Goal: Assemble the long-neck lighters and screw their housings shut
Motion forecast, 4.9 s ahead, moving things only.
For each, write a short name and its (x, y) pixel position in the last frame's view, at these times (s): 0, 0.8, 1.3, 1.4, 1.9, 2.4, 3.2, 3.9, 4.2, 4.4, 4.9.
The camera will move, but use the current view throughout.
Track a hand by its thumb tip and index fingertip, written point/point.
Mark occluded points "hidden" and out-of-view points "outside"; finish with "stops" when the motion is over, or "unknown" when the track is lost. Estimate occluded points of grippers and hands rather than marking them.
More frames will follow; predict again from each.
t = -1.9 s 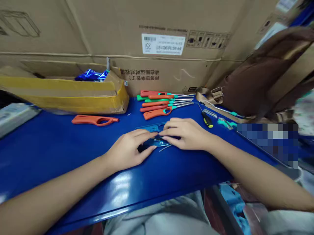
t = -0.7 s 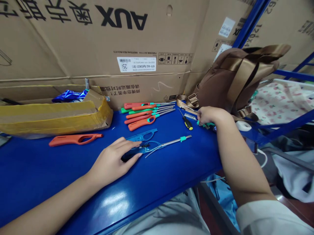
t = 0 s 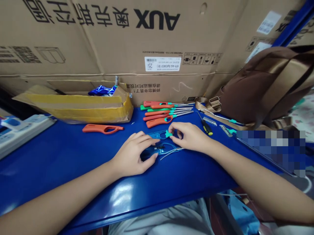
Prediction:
small green plastic trigger: (168, 134) (159, 144) (158, 146) (157, 145) (159, 144) (167, 142) (164, 148) (164, 148) (163, 148) stops
left hand: (156, 154)/(161, 142) (157, 148)/(157, 147) (158, 150)/(158, 150) (157, 149)/(157, 149) (156, 149)/(158, 148) (157, 159)/(160, 148) stops
right hand: (173, 138)/(171, 135) (163, 146)/(159, 145) (162, 144)/(164, 148) (162, 147)/(163, 149) (164, 147)/(167, 148) (174, 146)/(178, 147) (172, 149)/(175, 151) (173, 148)/(177, 151) (172, 149)/(172, 151) stops

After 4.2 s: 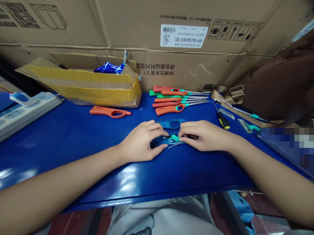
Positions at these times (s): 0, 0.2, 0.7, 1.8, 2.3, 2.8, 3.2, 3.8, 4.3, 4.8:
left hand: (166, 145)/(169, 138) (166, 145)/(169, 138) (167, 145)/(169, 139) (166, 145)/(169, 138) (167, 145)/(169, 138) (167, 145)/(170, 138) (166, 145)/(175, 138) (166, 145)/(174, 139) (166, 147)/(174, 141) (167, 149)/(174, 144)
right hand: (183, 139)/(182, 141) (181, 139)/(182, 141) (181, 139)/(183, 142) (180, 140)/(182, 143) (180, 141)/(181, 143) (180, 141)/(182, 145) (180, 141)/(181, 143) (180, 146)/(175, 145) (187, 142)/(185, 142) (187, 144)/(184, 146)

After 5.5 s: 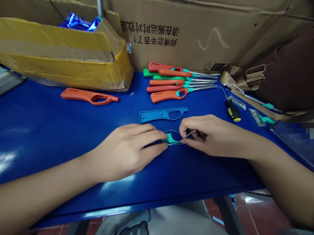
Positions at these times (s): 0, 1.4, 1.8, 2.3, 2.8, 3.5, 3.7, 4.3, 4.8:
left hand: (161, 151)/(167, 151) (165, 144)/(164, 143) (165, 142)/(163, 142) (165, 142)/(165, 142) (165, 141)/(166, 143) (161, 141)/(163, 144) (160, 140)/(163, 144) (164, 144)/(163, 144) (165, 143)/(164, 142)

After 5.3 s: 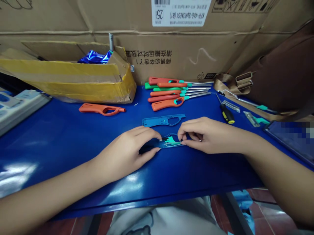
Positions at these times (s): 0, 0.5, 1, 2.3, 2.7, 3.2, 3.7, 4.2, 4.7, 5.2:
clear lighter fuel tank: (232, 106) (232, 106) (232, 106) (232, 106) (232, 106) (231, 102) (189, 106) (164, 143) (163, 145) (150, 129)
open blue lighter body with metal neck: (164, 143) (164, 144) (168, 143) (165, 133) (166, 133) (165, 133) (163, 139) (160, 148) (157, 148) (162, 147)
left hand: (158, 149)/(162, 141) (160, 149)/(165, 142) (159, 149)/(170, 142) (157, 139)/(166, 134) (158, 139)/(167, 132) (158, 140)/(166, 133) (160, 144)/(165, 132) (162, 153)/(167, 135) (166, 149)/(169, 140) (156, 131)/(157, 128)
right hand: (187, 142)/(182, 144) (185, 144)/(184, 146) (184, 143)/(183, 144) (211, 99)/(204, 96) (231, 106)/(229, 97) (231, 109)/(230, 102) (192, 113)/(190, 109) (172, 146)/(165, 142) (171, 148)/(164, 144) (177, 154)/(172, 150)

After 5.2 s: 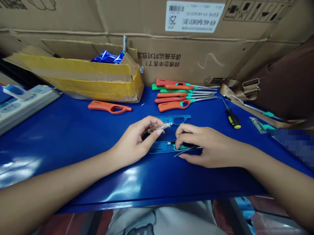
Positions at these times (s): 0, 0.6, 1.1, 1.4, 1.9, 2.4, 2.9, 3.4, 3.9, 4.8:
clear lighter fuel tank: (159, 128) (159, 129) (161, 135) (162, 138) (162, 138) (161, 139) (162, 141) (163, 143) (163, 143) (161, 139)
open blue lighter body with metal neck: (168, 148) (169, 147) (169, 147) (170, 146) (170, 146) (174, 147) stops
left hand: (164, 131)/(164, 128) (163, 134)/(166, 129) (166, 140)/(164, 135) (169, 143)/(166, 139) (169, 142)/(166, 138) (170, 145)/(168, 141) (170, 147)/(171, 143) (170, 149)/(172, 144) (171, 149)/(172, 145) (170, 143)/(170, 139)
right hand: (183, 155)/(179, 151) (184, 157)/(184, 158) (186, 153)/(179, 153) (185, 150)/(182, 153) (186, 151)/(183, 152) (180, 146)/(181, 142) (176, 147)/(179, 145) (177, 145)/(179, 144) (177, 149)/(178, 147) (182, 147)/(181, 140)

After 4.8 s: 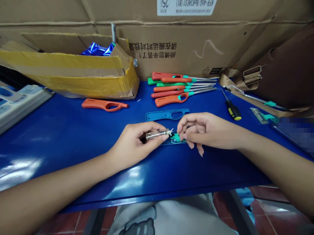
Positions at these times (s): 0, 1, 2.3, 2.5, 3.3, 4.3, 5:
right hand: (180, 142)/(179, 135) (174, 142)/(177, 142) (175, 140)/(176, 143) (175, 139)/(176, 144) (172, 141)/(176, 140) (171, 137)/(174, 138) (175, 140)/(177, 140)

